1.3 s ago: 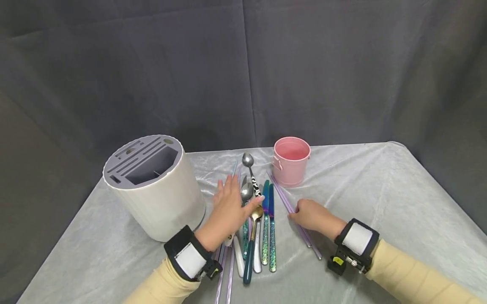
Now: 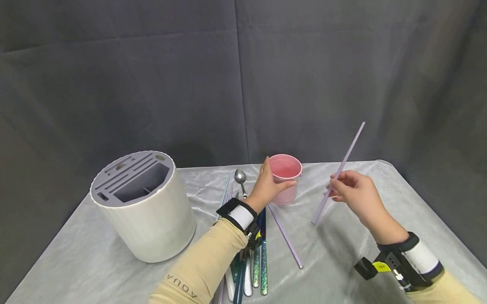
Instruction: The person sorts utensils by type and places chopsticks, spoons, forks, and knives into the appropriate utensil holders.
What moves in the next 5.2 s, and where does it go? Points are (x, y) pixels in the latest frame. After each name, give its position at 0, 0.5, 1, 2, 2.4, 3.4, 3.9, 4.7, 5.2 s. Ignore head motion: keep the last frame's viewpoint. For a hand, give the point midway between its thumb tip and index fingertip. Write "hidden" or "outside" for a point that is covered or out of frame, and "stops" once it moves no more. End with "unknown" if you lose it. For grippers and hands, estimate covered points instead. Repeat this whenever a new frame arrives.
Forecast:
purple chopstick: (339, 172) (328, 141) (310, 150) (306, 160) stops
purple chopstick: (283, 231) (283, 231) (283, 231) (283, 231) (283, 232) (318, 194) (337, 172) (333, 138) (305, 149)
right hand: (326, 179) (310, 148) (298, 157) (291, 205) (280, 230) unknown

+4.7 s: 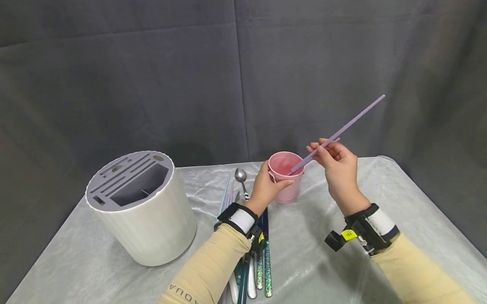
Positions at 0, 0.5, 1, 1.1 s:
purple chopstick: (337, 135) (307, 147) (311, 160) (310, 164)
right hand: (313, 145) (293, 159) (300, 160) (302, 161)

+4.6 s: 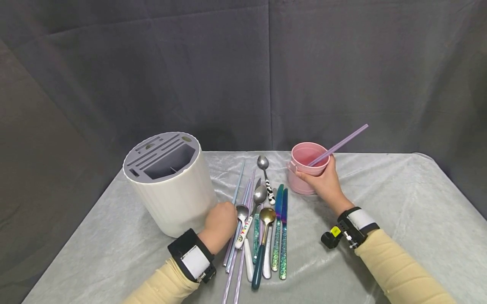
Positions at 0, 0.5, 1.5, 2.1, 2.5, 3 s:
light blue chopstick: (234, 202) (234, 199) (279, 119) (302, 110) (298, 145) hidden
left hand: (234, 209) (234, 202) (284, 148) (306, 137) (307, 142) unknown

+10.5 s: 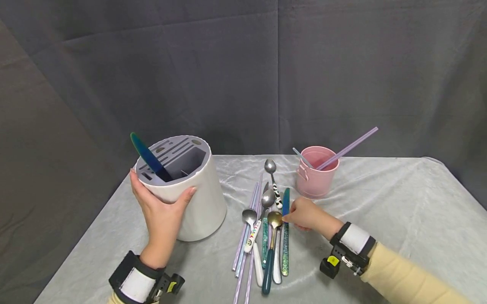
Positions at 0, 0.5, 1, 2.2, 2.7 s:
iridescent knife with glittery green handle: (286, 230) (286, 230) (285, 229) (277, 192) hidden
right hand: (287, 216) (285, 217) (285, 216) (275, 182) unknown

